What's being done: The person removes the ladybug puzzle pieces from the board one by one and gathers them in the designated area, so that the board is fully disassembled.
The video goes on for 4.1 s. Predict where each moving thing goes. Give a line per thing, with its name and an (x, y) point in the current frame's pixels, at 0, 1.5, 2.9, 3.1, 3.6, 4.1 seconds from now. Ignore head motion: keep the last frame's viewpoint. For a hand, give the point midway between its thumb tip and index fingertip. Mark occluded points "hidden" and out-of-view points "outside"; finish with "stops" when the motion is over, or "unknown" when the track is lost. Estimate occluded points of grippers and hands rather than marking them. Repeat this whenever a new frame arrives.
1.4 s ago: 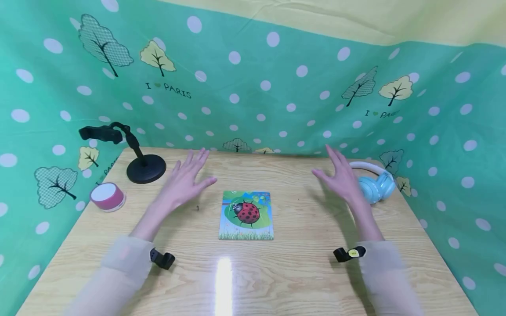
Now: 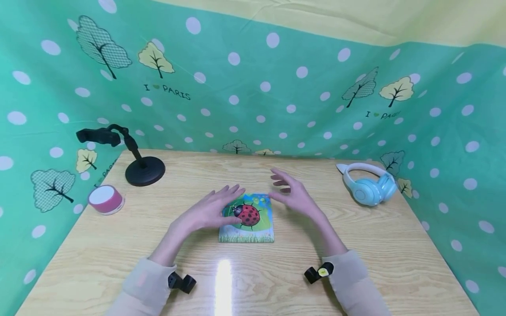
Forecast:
left hand: (239, 206) (244, 227) stops
right hand: (267, 183) (257, 201) (257, 204) stops

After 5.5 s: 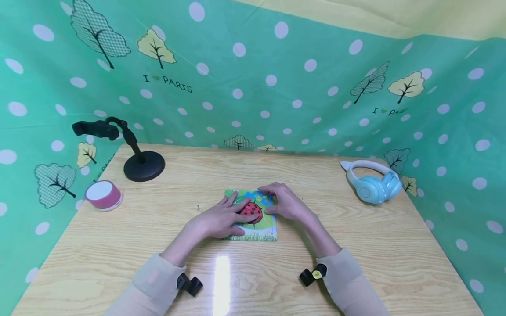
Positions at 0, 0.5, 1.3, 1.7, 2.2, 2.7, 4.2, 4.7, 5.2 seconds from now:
blue and green corner puzzle piece: (264, 200) (264, 199) (264, 200) (264, 200) (264, 199) (268, 198) (334, 196) stops
right hand: (258, 201) (259, 201) (260, 200) (260, 200) (261, 200) (266, 196) (333, 195) stops

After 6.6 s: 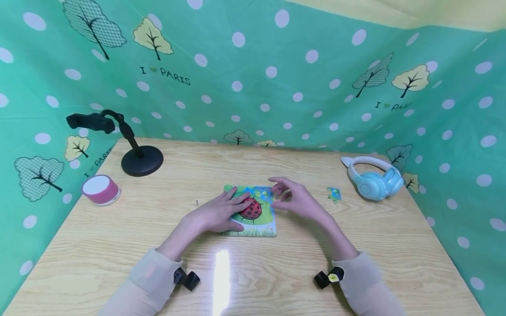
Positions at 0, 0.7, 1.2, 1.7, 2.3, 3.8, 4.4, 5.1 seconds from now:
red and green ladybug puzzle piece: (262, 209) (262, 209) (262, 209) (262, 209) (261, 209) (262, 206) (306, 201) (340, 211)
right hand: (268, 194) (261, 208) (260, 210) (260, 211) (260, 212) (263, 206) (308, 200) (341, 211)

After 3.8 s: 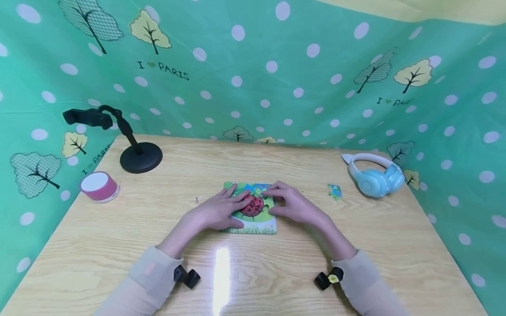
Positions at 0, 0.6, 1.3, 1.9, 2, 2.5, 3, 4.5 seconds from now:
red and green ladybug puzzle piece: (263, 203) (307, 198) (340, 209) stops
right hand: (264, 203) (308, 198) (342, 208) (341, 212) (341, 212) (342, 211) (327, 191) (259, 212)

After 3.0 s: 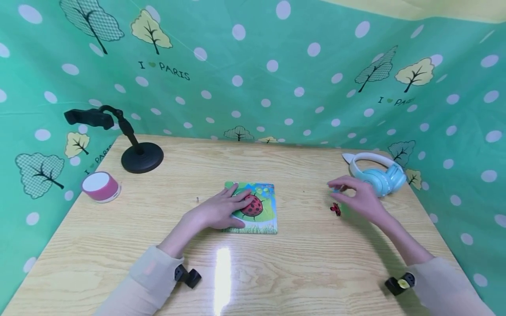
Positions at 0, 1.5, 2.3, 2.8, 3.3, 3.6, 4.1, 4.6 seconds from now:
green and white corner puzzle piece: (265, 219) (265, 219) (265, 219) (266, 218) (266, 218) (266, 218) (268, 215) (302, 210)
right hand: (328, 191) (260, 212) (259, 217) (258, 219) (258, 220) (259, 220) (262, 216) (300, 209)

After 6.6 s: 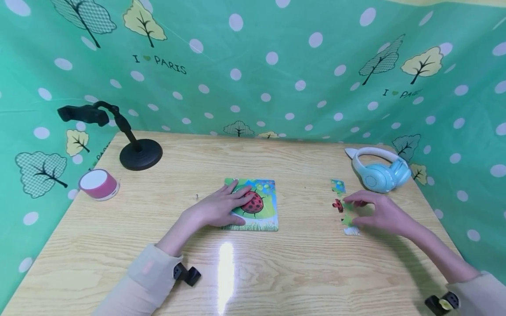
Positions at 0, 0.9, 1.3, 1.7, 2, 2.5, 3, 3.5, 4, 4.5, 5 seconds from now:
right hand: (347, 213) (286, 166) (273, 164) (262, 176) (257, 186) (255, 188) stops

